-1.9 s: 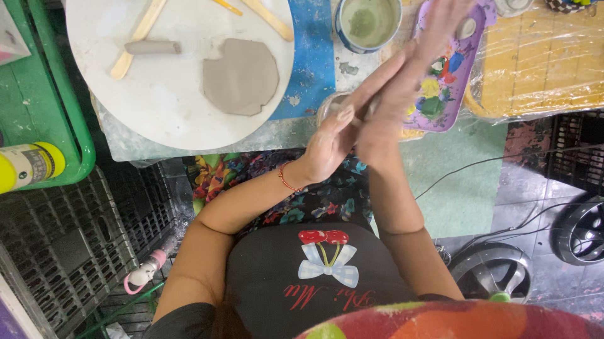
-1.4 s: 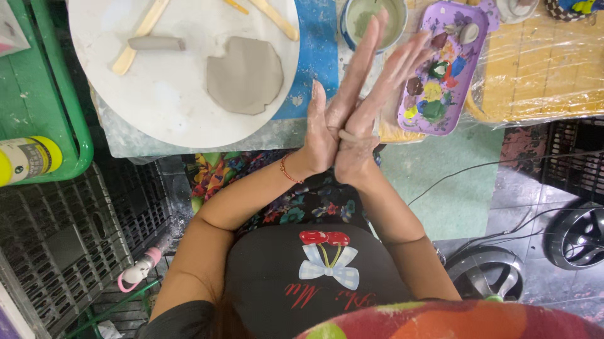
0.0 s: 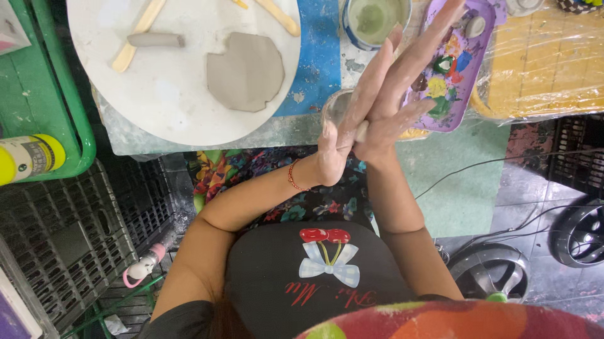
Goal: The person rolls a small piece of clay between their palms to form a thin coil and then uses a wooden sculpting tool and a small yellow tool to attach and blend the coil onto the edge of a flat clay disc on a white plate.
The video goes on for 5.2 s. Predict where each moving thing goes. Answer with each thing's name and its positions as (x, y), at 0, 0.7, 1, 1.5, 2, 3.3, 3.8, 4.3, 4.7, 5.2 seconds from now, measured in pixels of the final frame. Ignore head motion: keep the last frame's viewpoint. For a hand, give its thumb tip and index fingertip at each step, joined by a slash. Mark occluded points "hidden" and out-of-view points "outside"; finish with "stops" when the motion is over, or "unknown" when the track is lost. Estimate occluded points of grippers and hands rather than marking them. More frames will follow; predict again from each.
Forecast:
thin gray clay coil: (361, 131) (354, 121) (358, 132) (361, 129) (381, 123) (363, 138) (349, 149) (347, 148) (343, 145) (349, 143)
left hand: (322, 124)/(374, 64) (366, 72)/(402, 42) (396, 74)/(425, 52) (394, 69)/(431, 48) (360, 140)/(405, 80) (349, 150)/(340, 83) (346, 158)/(312, 90) (338, 155)/(323, 104) (332, 155)/(330, 120) (333, 155)/(342, 118)
right hand: (406, 95)/(440, 25) (357, 90)/(381, 45) (387, 99)/(394, 48) (377, 106)/(406, 67) (395, 96)/(428, 62) (376, 146)/(400, 127) (366, 158)/(386, 142) (368, 158)/(390, 142) (365, 161)/(385, 138) (365, 153)/(383, 133)

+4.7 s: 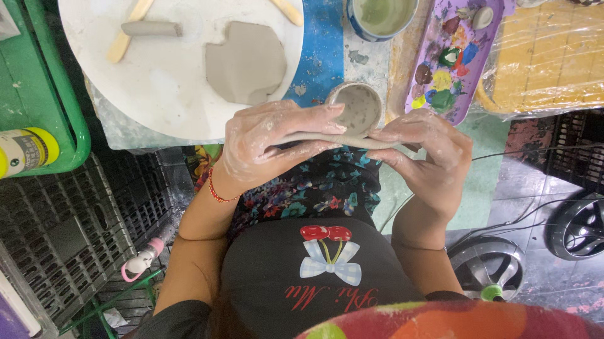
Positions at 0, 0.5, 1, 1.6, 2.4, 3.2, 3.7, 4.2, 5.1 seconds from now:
thin gray clay coil: (345, 139) (351, 137) (365, 142) (369, 141) (371, 151) (366, 155) (363, 161) (363, 158) (368, 154)
left hand: (334, 149)/(332, 112) (335, 149)/(345, 111) (358, 156)/(362, 133) (362, 154)/(363, 128) (357, 155)/(363, 140) (347, 160)/(358, 136) (346, 171)/(356, 146) (347, 167)/(355, 140) (349, 163)/(356, 143)
right hand: (368, 156)/(389, 132) (368, 147)/(388, 127) (375, 151)/(394, 130) (371, 149)/(395, 133) (367, 161)/(394, 141) (366, 167)/(394, 145) (363, 174)/(391, 152) (358, 172)/(383, 148) (358, 158)/(383, 144)

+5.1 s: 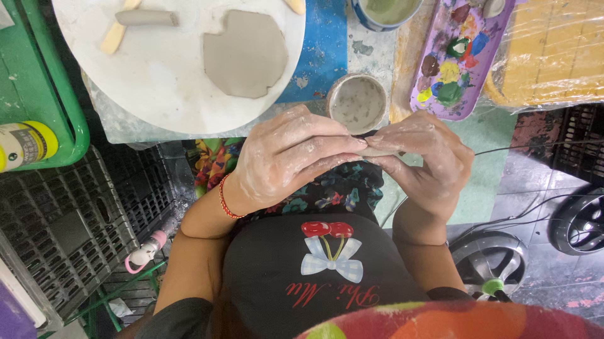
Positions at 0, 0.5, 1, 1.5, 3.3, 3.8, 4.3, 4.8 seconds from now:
thin gray clay coil: (372, 152) (368, 150) (366, 148) (304, 119) (167, 48) (162, 58) (159, 94) (166, 98)
left hand: (352, 161)/(359, 140) (349, 153)/(357, 135) (346, 156)/(350, 134) (283, 132)/(280, 98) (219, 104)/(161, 59) (171, 77)/(144, 47) (163, 104)/(143, 81) (166, 69)/(159, 45)
right hand: (360, 156)/(388, 141) (355, 152)/(385, 140) (366, 158)/(393, 141) (332, 122)/(332, 105) unknown

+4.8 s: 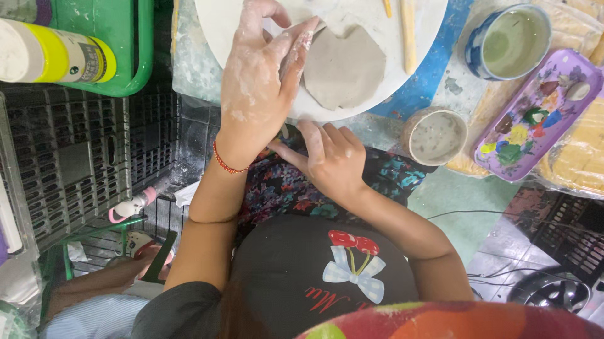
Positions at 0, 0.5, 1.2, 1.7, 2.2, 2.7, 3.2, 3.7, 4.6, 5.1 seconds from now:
thin gray clay coil: (285, 72) (284, 101) (305, 100) (310, 100) (323, 97) (303, 102) (305, 97) (321, 93) (323, 82) (374, 83)
flat gray clay disc: (344, 68) (344, 68) (344, 68) (344, 68) (344, 68) (344, 68) (344, 68) (344, 68) (344, 68) (388, 45)
left hand: (307, 45)/(312, 19) (297, 48)/(294, 8) (287, 64)/outside (282, 66)/(282, 28) (319, 41)/(326, 13) (330, 34)/(322, 18) (327, 33)/(322, 11) (331, 37)/(321, 16) (309, 52)/(319, 24) (313, 73)/(353, 42)
right hand: (275, 143)/(304, 124) (296, 143)/(305, 132) (326, 160)/(337, 153) (346, 162)/(357, 158) (326, 165)/(339, 158) (287, 160)/(300, 153) (294, 162)/(308, 156) (311, 157)/(323, 153) (307, 142)/(328, 132) (386, 123)/(398, 119)

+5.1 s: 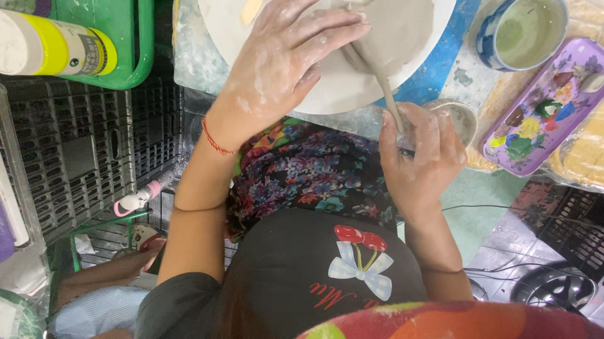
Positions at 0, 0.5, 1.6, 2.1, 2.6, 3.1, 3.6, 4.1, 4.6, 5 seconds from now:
thin gray clay coil: (378, 73) (384, 67) (409, 59) (413, 59) (419, 60) (396, 78) (354, 74) (347, 77) (347, 77) (351, 72)
round white plate: (327, 5) (330, 6) (340, 10) (342, 10) (345, 11) (351, 10) (337, 14) stops
flat gray clay disc: (394, 34) (405, 31) (413, 37) (411, 25) (414, 25) (407, 37) (385, 39) stops
left hand: (315, 64)/(357, 29) (348, 53)/(378, 26) (365, 70)/(406, 26) (373, 73)/(416, 34) (387, 76)/(423, 37) (367, 96)/(386, 61) (355, 102)/(356, 86) (352, 100)/(350, 91) (356, 101)/(353, 89) (356, 97)/(357, 86)
right hand: (391, 116)/(403, 112) (406, 107)/(418, 108) (427, 86)/(445, 70) (433, 80)/(450, 63) (435, 75)/(449, 62) (402, 91)/(415, 82) (387, 94)/(388, 83) (385, 92)/(375, 75) (385, 86)/(388, 68) (385, 97)/(396, 83)

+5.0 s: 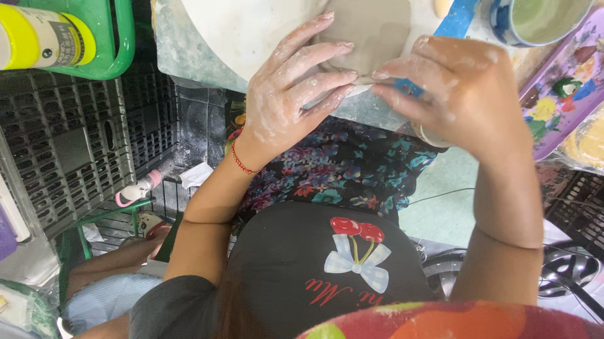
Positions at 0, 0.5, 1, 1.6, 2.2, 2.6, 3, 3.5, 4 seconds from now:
thin gray clay coil: (331, 68) (340, 69) (340, 67) (336, 54) (336, 54) (336, 54) (336, 54) (336, 54) (315, 25)
small gray clay scrap: hidden hidden (387, 91) (408, 125) (423, 139) hidden hidden hidden outside
left hand: (348, 88)/(349, 77) (349, 82)/(351, 77) (350, 81)/(351, 77) (345, 94)/(360, 46) (354, 84)/outside (359, 88)/outside (361, 82)/outside (357, 76)/(360, 26) (359, 71)/(361, 52)
right hand: (379, 88)/(391, 73) (371, 91)/(385, 82) (384, 93)/(399, 90) (406, 124)/(426, 125) (425, 140)/(441, 133) (457, 139)/(452, 131) (461, 112)/(435, 117) outside outside

